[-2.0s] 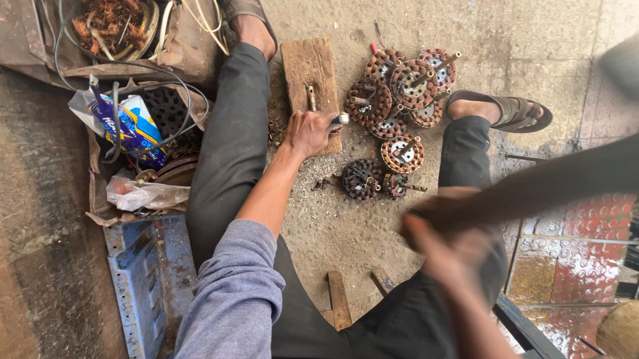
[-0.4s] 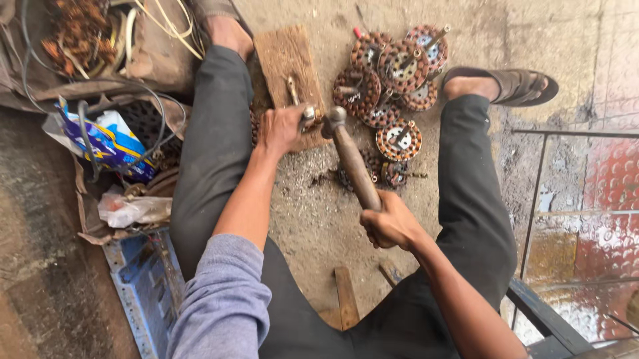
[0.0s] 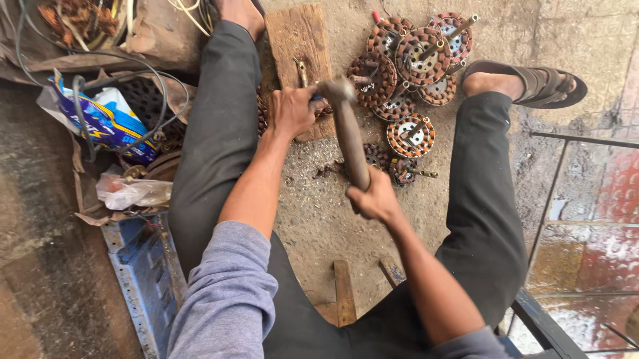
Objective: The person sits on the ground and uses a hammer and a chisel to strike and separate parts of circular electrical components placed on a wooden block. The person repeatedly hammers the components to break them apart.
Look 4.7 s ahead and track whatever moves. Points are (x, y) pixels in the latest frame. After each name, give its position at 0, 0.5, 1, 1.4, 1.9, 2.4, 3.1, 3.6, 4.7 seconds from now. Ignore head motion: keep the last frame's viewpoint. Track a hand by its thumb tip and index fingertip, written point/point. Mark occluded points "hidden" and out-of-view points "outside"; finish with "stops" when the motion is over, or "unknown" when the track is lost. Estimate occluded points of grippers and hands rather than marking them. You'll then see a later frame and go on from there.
ball-peen hammer with wooden handle: (349, 138) (363, 131) (349, 177) (332, 184) (332, 184) (301, 172) (300, 16) (334, 61) (336, 198)
blue-handled chisel: (313, 102) (312, 95) (325, 89) (284, 92) (301, 68) (307, 87) (290, 91) (307, 113) (317, 112)
copper-wound stator with shaft: (310, 98) (310, 98) (306, 100) (315, 109) (315, 107) (316, 107) (313, 103) (325, 135) (328, 131)
rectangular wooden block: (301, 70) (301, 70) (301, 70) (301, 70) (301, 70) (301, 70) (289, 71) (317, 99) (320, 95)
left hand: (319, 99)/(316, 97) (319, 98)/(318, 90) (312, 97)/(309, 95) (307, 111)/(288, 101) (311, 83)/(301, 85) (303, 112)/(297, 96) (311, 115)/(293, 102) (318, 143)/(304, 124) (315, 140)/(310, 123)
right hand: (354, 194)/(357, 181) (355, 189)/(355, 180) (337, 207)/(336, 207) (327, 212)/(326, 212) (324, 215)/(327, 218) (318, 210)/(326, 195) (309, 56)/(321, 53) (336, 99)/(350, 83) (343, 213)/(331, 211)

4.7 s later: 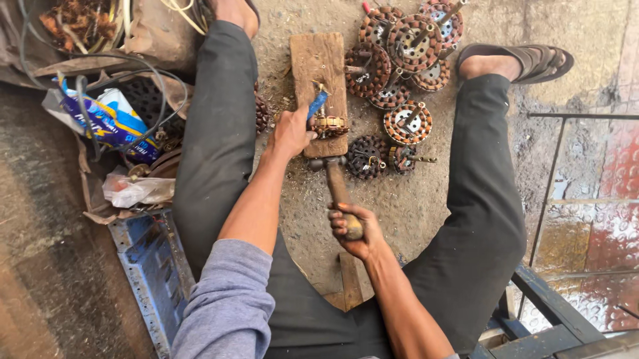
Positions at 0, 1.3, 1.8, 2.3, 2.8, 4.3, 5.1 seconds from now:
ball-peen hammer with wooden handle: (338, 191) (354, 186) (353, 185) (361, 186) (366, 172) (389, 180) (380, 187)
blue-handled chisel: (316, 106) (321, 101) (322, 102) (322, 113) (332, 113) (329, 110) (339, 112)
left hand: (315, 134)/(309, 117) (333, 111)/(330, 104) (333, 113)/(331, 105) (332, 111)/(332, 107) (334, 118)/(332, 115) (335, 111)/(332, 111) (339, 118)/(341, 111)
right hand: (346, 206)/(334, 205) (357, 204)/(347, 203) (356, 204)/(345, 203) (361, 214)/(357, 208) (364, 243)/(370, 225) (381, 255)/(387, 235) (383, 246)/(385, 239)

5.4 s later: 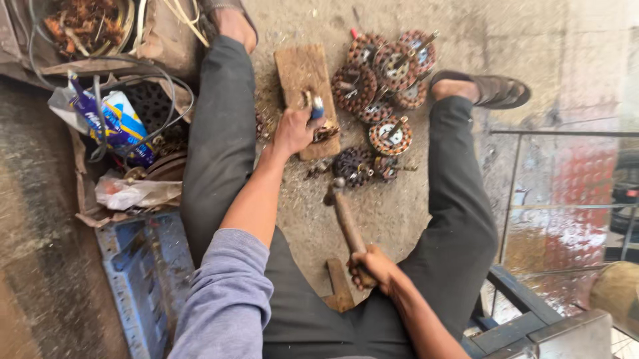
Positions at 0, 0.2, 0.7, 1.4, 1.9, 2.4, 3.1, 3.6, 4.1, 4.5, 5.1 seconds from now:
ball-peen hammer with wooden handle: (348, 225) (361, 202) (374, 166) (356, 200) (358, 206) (397, 174) (418, 142) (378, 166) (374, 163) (368, 153) (360, 154)
blue-handled chisel: (316, 113) (309, 104) (320, 120) (321, 118) (297, 101) (310, 112) (317, 122) (319, 120) (316, 119) (310, 115) (307, 108)
left hand: (323, 114)/(317, 115) (318, 112)/(315, 108) (322, 121)/(324, 113) (315, 127)/(318, 116) (310, 106)/(303, 110) (316, 114)/(310, 116) (318, 119)/(318, 112) (313, 114)/(317, 113) (303, 119)/(317, 109) (307, 123)/(307, 113) (306, 116)/(304, 114)
right hand: (355, 257)/(356, 261) (367, 247)/(367, 248) (367, 227)/(371, 223) (357, 248)/(356, 248) (357, 240)/(356, 244) (395, 239)/(394, 230) (419, 232)/(421, 217) (397, 238)/(397, 233) (382, 226)/(385, 225) (373, 212)/(376, 208) (347, 197)/(350, 191)

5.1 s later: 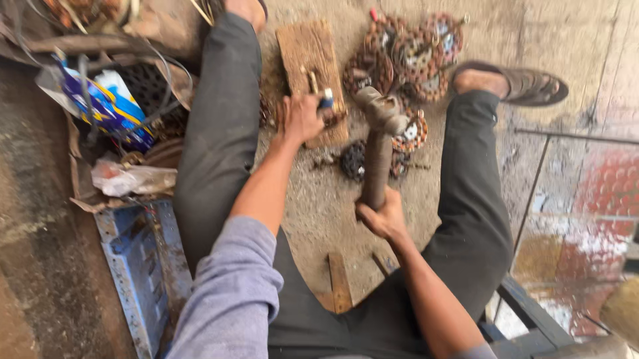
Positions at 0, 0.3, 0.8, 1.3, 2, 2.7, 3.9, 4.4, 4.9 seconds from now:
ball-peen hammer with wooden handle: (377, 155) (379, 140) (359, 170) (355, 163) (345, 179) (347, 180) (345, 179) (362, 170) (371, 167)
blue-handled chisel: (326, 102) (321, 100) (306, 66) (335, 93) (290, 93) (305, 92) (319, 90) (320, 99) (317, 99)
left hand: (324, 110)/(322, 107) (322, 106)/(320, 101) (323, 66)/(327, 72) (324, 101)/(322, 91) (300, 117)/(291, 105) (292, 113)/(291, 94) (328, 99)/(328, 94) (327, 100)/(327, 94) (319, 102)/(320, 101)
right hand: (360, 198)/(363, 192) (359, 190)/(361, 184) (353, 194)/(349, 192) (347, 189)/(343, 188) (341, 199)/(337, 201) (340, 201)/(337, 202) (335, 204)/(335, 205) (357, 204)/(353, 204) (377, 229)/(376, 224)

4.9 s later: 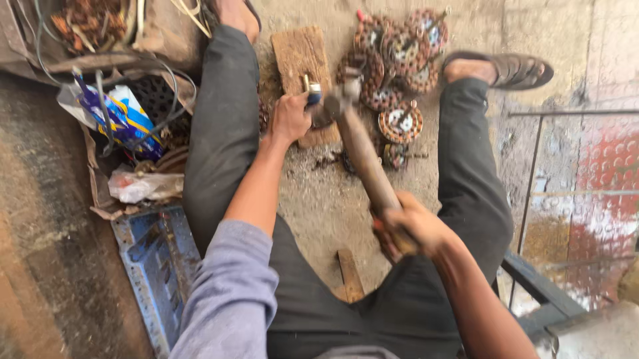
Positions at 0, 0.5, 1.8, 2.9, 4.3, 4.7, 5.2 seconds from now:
ball-peen hammer with wooden handle: (365, 160) (358, 225) (575, 197) (365, 186) (342, 168) (345, 165) (440, 155)
blue-handled chisel: (313, 98) (320, 91) (328, 106) (316, 103) (301, 80) (312, 89) (318, 105)
left hand: (314, 101)/(315, 100) (327, 97)/(321, 92) (319, 107)/(328, 99) (316, 102)/(316, 102) (314, 87)/(315, 82) (316, 98)/(316, 91) (317, 105)/(319, 95)
right hand: (375, 220)/(374, 215) (358, 246)/(357, 250) (417, 211)/(420, 198) (371, 232)/(373, 230) (341, 195)/(338, 195) (341, 194)/(339, 195) (375, 195)/(389, 184)

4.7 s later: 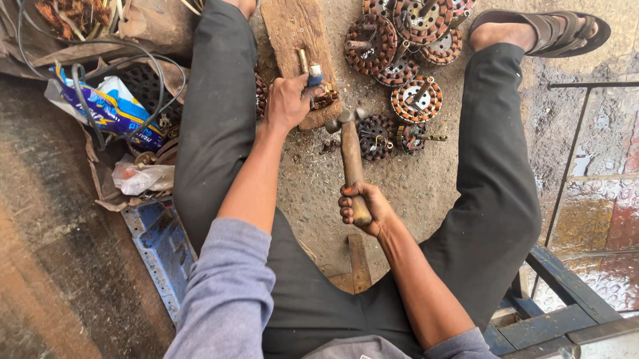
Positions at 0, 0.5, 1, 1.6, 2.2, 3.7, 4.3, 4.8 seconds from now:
ball-peen hammer with wooden handle: (351, 162) (451, 164) (361, 203) (365, 177) (360, 158) (422, 118) (361, 134) (367, 144)
blue-handled chisel: (315, 80) (322, 96) (305, 60) (314, 72) (320, 91) (310, 84) (322, 87) (330, 95)
left hand: (319, 89)/(319, 81) (321, 96)/(323, 85) (320, 73)/(307, 79) (327, 80)/(317, 74) (325, 90)/(323, 78) (319, 89)/(318, 84) (327, 91)/(323, 81) (322, 97)/(331, 84)
right hand: (347, 193)/(346, 194) (376, 208)/(392, 195) (355, 229)/(356, 233) (360, 215)/(361, 220) (353, 208)/(360, 208) (397, 225)/(403, 215) (362, 204)/(368, 204) (373, 202)/(377, 192)

